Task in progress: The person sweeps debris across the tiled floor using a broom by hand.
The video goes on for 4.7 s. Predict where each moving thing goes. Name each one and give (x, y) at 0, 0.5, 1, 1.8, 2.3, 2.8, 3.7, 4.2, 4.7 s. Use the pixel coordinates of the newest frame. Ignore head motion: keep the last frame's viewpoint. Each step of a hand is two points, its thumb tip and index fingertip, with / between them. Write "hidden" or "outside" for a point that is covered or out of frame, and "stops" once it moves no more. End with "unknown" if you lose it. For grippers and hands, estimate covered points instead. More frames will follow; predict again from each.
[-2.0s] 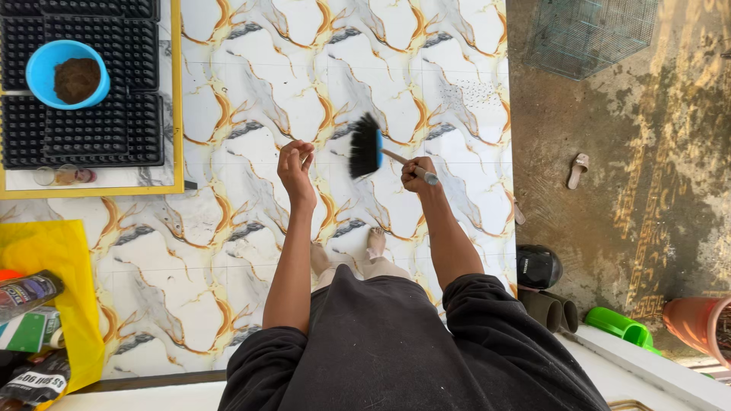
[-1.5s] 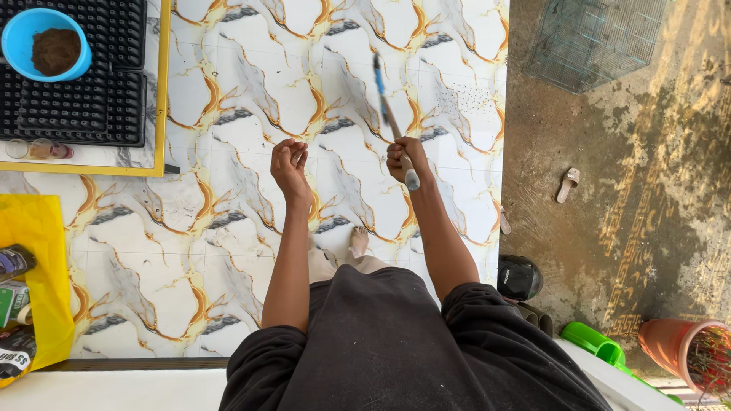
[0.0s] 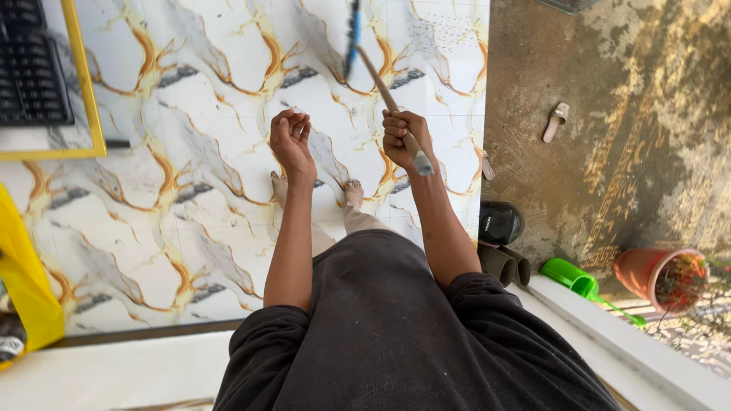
broom with blue head, black bristles and wooden handle: (376, 78) (361, 184) (560, 174) (408, 54) (380, 11) (583, 6) outside outside outside
left hand: (281, 120)/(290, 114) (309, 210)/(315, 204) (374, 209)/(380, 202) (385, 54)/(395, 49) outside outside outside outside outside
right hand: (393, 114)/(388, 113) (408, 194)/(396, 195) (535, 181)/(540, 184) (432, 52)/(428, 56) (409, 10)/(411, 11) (532, 8)/(535, 6) outside outside outside

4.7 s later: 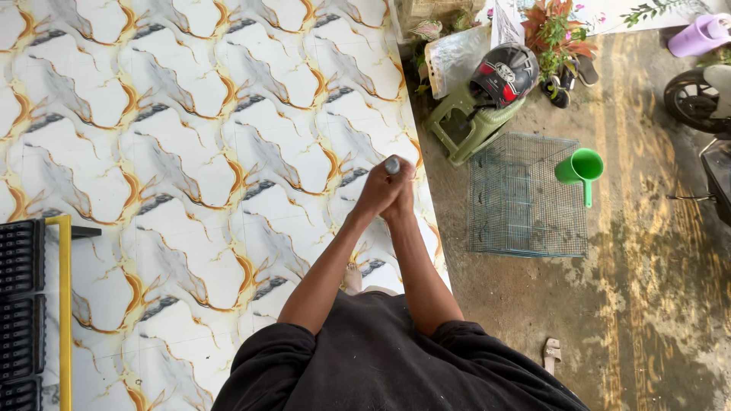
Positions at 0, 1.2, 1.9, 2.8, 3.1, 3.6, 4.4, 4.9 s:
broom with blue head, black bristles and wooden handle: (392, 167) outside outside outside outside outside outside outside
left hand: (414, 172)/(407, 164) outside outside outside outside outside outside outside
right hand: (402, 167)/(390, 167) outside outside outside outside outside outside outside

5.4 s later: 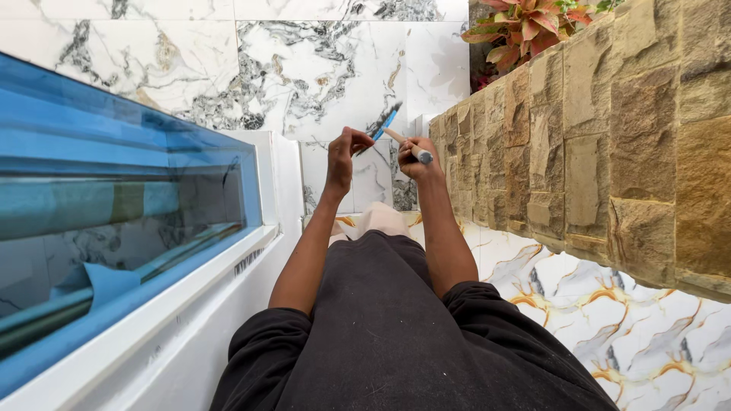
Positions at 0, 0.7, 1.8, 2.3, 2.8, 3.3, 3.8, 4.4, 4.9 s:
broom with blue head, black bristles and wooden handle: (395, 136) (420, 70) (391, 110) (404, 74) outside outside outside outside (424, 11)
left hand: (344, 130)/(368, 144) (443, 26)/(440, 42) (376, 65)/(369, 57) (401, 57)/(389, 52) (415, 29)/(406, 30) outside outside outside outside
right hand: (409, 141)/(405, 141) (426, 73)/(425, 72) (379, 122)/(377, 121) (394, 96)/(390, 98) (415, 30)/(408, 26) (438, 22)/(436, 25) outside outside (442, 12)/(437, 13)

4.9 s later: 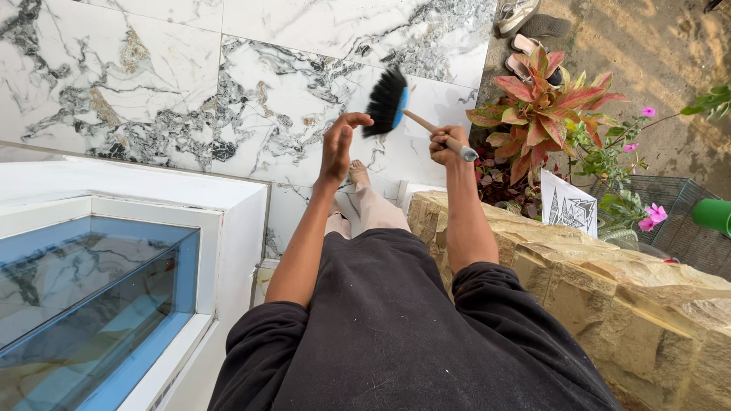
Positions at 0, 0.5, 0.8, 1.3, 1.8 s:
broom with blue head, black bristles and wooden handle: (419, 121) (452, 74) (351, 31) outside outside
left hand: (347, 126)/(368, 121) (241, 102)/(264, 90) (219, 84)/(245, 73) (27, 53)/(59, 36) outside
right hand: (439, 129)/(433, 128) (439, 70)/(443, 72) (372, 28)/(371, 29) outside outside

